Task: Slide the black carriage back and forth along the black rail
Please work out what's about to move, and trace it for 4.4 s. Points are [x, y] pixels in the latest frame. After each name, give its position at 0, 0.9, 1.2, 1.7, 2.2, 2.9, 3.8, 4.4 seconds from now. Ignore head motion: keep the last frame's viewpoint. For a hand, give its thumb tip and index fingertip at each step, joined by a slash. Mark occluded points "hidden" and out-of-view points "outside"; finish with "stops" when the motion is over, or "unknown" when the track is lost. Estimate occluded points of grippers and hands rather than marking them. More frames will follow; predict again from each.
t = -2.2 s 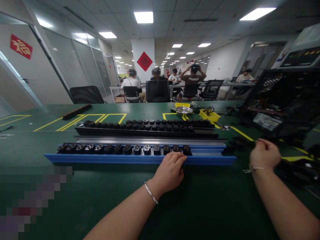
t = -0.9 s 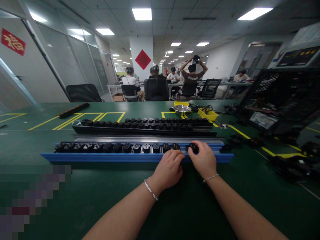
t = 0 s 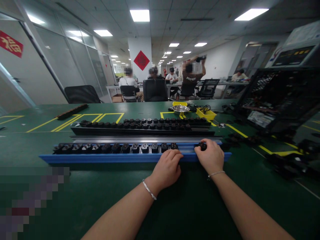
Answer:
black carriage block: [203, 146] [217, 145] [219, 145] [222, 145] [227, 144] [229, 144] [239, 149] [234, 141]
right hand: [200, 146]/[202, 142] [212, 146]/[215, 143] [214, 146]/[216, 143] [216, 145]/[219, 143] [221, 145]/[224, 143] [222, 145]/[226, 143] [233, 150]/[237, 148] [229, 142]/[232, 138]

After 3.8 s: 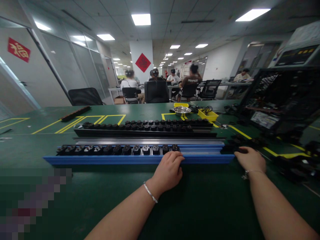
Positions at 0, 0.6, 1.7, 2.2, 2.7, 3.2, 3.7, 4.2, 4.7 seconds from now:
black carriage block: [242, 151] [237, 142] hidden hidden hidden hidden hidden hidden hidden
black carriage block: [175, 148] [175, 148] [178, 148] [179, 149] [179, 149] [183, 149] [192, 148] stops
left hand: [180, 168]/[186, 160] [180, 168]/[186, 160] [171, 162]/[176, 159] [172, 161]/[175, 160] [170, 159]/[174, 159] [172, 158]/[176, 156] stops
right hand: [236, 152]/[240, 150] [232, 144]/[235, 139] [174, 148]/[175, 145] [176, 148]/[177, 145] [177, 148]/[178, 145] [179, 148]/[181, 144] [188, 147]/[190, 146] stops

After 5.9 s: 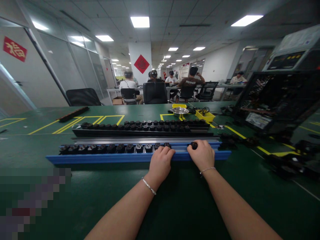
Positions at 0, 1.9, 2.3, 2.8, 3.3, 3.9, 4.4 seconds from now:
black carriage block: [194, 145] hidden [217, 144] [224, 145] [227, 145] [231, 145] hidden

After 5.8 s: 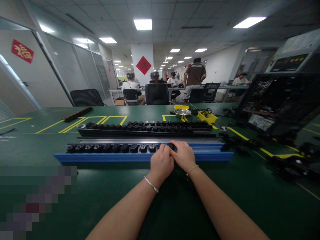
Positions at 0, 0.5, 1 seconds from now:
black carriage block: [172, 147] [174, 148] [181, 147]
right hand: [170, 148]/[170, 143] [172, 148]/[173, 144] [179, 147]/[179, 145]

